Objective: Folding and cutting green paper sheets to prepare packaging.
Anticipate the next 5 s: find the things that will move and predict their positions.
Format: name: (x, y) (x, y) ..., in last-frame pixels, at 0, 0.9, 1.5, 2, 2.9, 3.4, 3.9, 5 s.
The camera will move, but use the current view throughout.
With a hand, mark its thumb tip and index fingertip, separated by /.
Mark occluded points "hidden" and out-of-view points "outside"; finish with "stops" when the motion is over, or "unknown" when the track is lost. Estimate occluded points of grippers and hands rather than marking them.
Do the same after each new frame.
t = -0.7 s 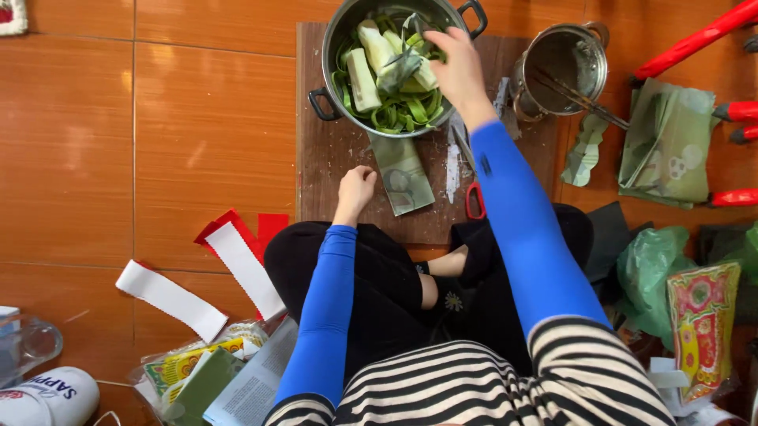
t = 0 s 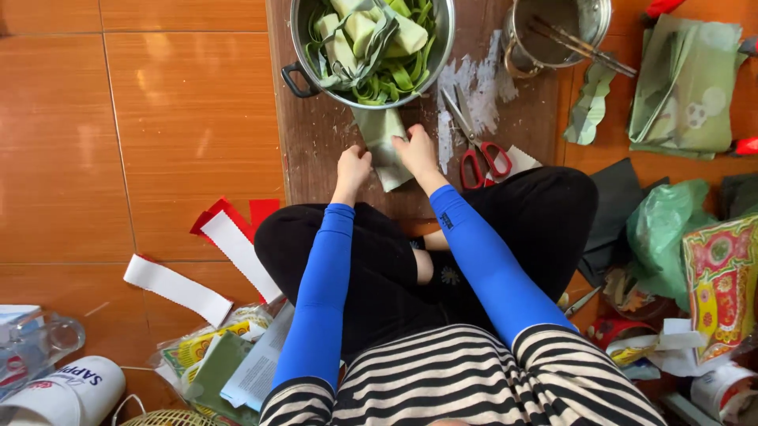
green printed paper sheet: (385, 147) (402, 189) (384, 257) (380, 273) (378, 236) (358, 187) (287, 52) (303, 69)
metal pot with black handles and green scraps: (372, 31) (372, 31) (372, 31) (372, 31) (372, 31) (372, 31) (342, 39) (360, 63)
red-handled scissors: (473, 144) (473, 144) (473, 144) (473, 144) (473, 144) (473, 144) (473, 144) (347, 103)
left hand: (370, 152)/(365, 152) (372, 221)/(369, 205) (315, 279)/(325, 276) (307, 317)/(326, 295) (373, 238)/(381, 248) (377, 230)/(376, 227) (344, 60)/(339, 56) (357, 59)/(346, 59)
right hand: (390, 138)/(405, 136) (432, 163)/(433, 162) (445, 219)/(440, 213) (442, 230)/(444, 240) (391, 174)/(393, 183) (353, 74)/(343, 84) (384, 133)/(368, 114) (370, 127)/(368, 122)

